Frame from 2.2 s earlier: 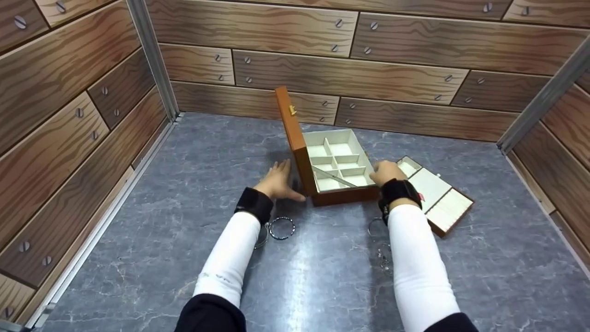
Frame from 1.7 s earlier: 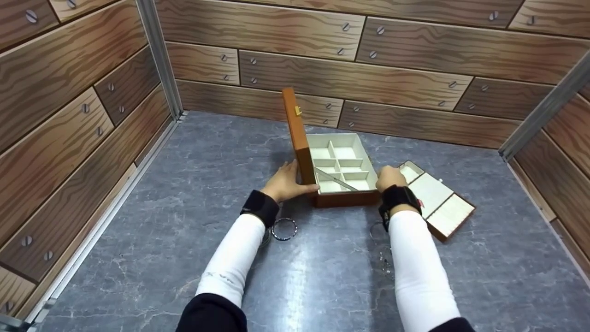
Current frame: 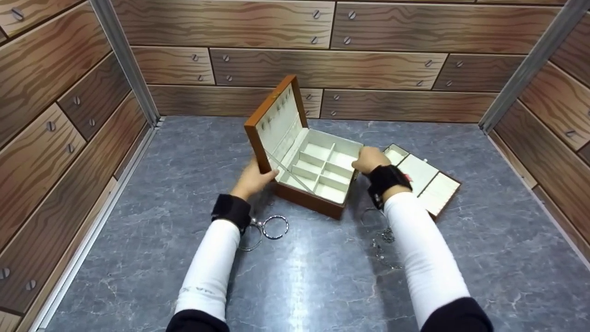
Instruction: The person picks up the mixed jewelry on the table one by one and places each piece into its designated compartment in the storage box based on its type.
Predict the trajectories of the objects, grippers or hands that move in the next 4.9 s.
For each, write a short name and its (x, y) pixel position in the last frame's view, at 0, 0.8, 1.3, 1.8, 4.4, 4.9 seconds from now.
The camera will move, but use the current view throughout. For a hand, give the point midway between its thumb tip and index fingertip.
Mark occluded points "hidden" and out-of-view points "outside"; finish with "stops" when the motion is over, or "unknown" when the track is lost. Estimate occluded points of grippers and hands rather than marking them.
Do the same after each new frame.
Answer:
brown jewelry box with hinged lid: (313, 169) (314, 169) (310, 171) (311, 174) (319, 188) (319, 188)
cream-lined jewelry tray: (417, 178) (417, 178) (417, 178) (417, 178) (437, 200) (442, 202)
left hand: (280, 169) (277, 173) (270, 165) (276, 169) (431, 252) (437, 245)

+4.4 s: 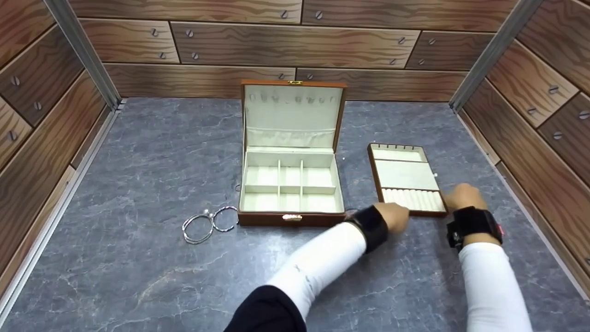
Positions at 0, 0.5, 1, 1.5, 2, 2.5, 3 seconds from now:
cream-lined jewelry tray: (406, 178) (411, 180) (414, 183) (423, 194) (425, 202) stops
left hand: (401, 228) (406, 221) (404, 215) (395, 204) (387, 196) (380, 187) (308, 157)

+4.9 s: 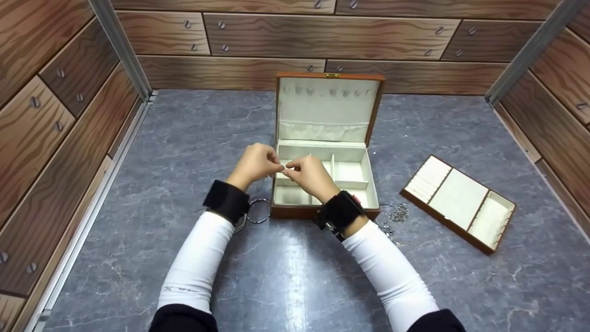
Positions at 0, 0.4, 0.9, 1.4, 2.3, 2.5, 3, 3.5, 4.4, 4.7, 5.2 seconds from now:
small silver ring: (284, 170) (302, 166) (325, 169) (368, 175) (431, 191) (431, 190) (423, 196) hidden hidden hidden (416, 193)
left hand: (289, 173) (309, 172) (328, 173) (367, 177) (430, 191) (427, 186) (418, 183) (418, 183) (382, 158) (339, 155) (299, 182)
right hand: (293, 175) (310, 173) (338, 175) (378, 177) (442, 196) (442, 196) (432, 200) (427, 202) (389, 173) (359, 171) (332, 189)

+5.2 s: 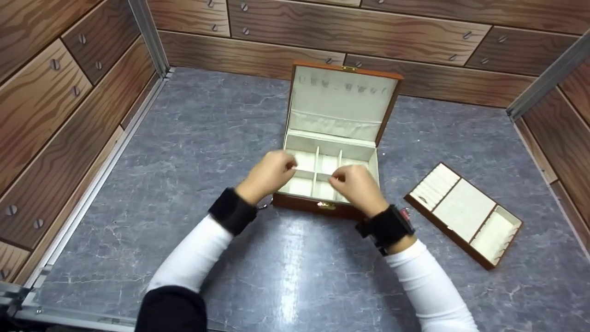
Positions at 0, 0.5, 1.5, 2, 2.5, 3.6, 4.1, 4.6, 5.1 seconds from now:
beaded silver bracelet: (262, 199) (262, 199) (260, 197) (288, 181) (304, 149) (298, 159) stops
left hand: (303, 173) (271, 194) (256, 189) (279, 174) (303, 141) (289, 167) (287, 178) (288, 180) (257, 179)
right hand: (336, 185) (301, 200) (292, 205) (310, 184) (327, 157) (320, 157) (318, 158) (315, 159) (298, 160)

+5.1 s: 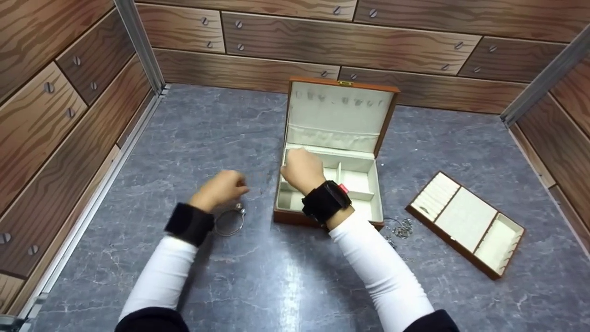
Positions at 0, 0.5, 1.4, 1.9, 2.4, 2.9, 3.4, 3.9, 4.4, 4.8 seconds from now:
silver bangle with ball charm: (230, 220) (230, 220) (233, 218) (265, 195) (330, 186) (366, 173) (356, 180) stops
left hand: (257, 195) (230, 212) (232, 214) (264, 195) (289, 198) (287, 199) (288, 198) (288, 198) (300, 188) (357, 218)
right hand: (298, 175) (255, 216) (259, 214) (290, 195) (348, 185) (387, 175) (371, 175) (370, 183) (395, 184) (404, 221)

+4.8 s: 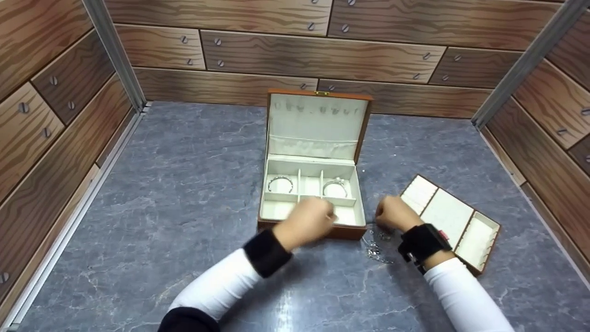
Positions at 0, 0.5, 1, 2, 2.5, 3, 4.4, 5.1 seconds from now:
thin hoop bracelet with dangling chains: (372, 246) (372, 246) (384, 243) (347, 231) (360, 202) (358, 165) hidden (338, 217)
bunched silver chain: (385, 234) (388, 238) (391, 242) (360, 251) stops
left hand: (340, 224) (366, 257) (376, 249) (324, 212) (271, 210) (267, 212) (268, 212) (332, 230)
right hand: (387, 224) (395, 235) (404, 231) (375, 216) (387, 185) (388, 156) unknown

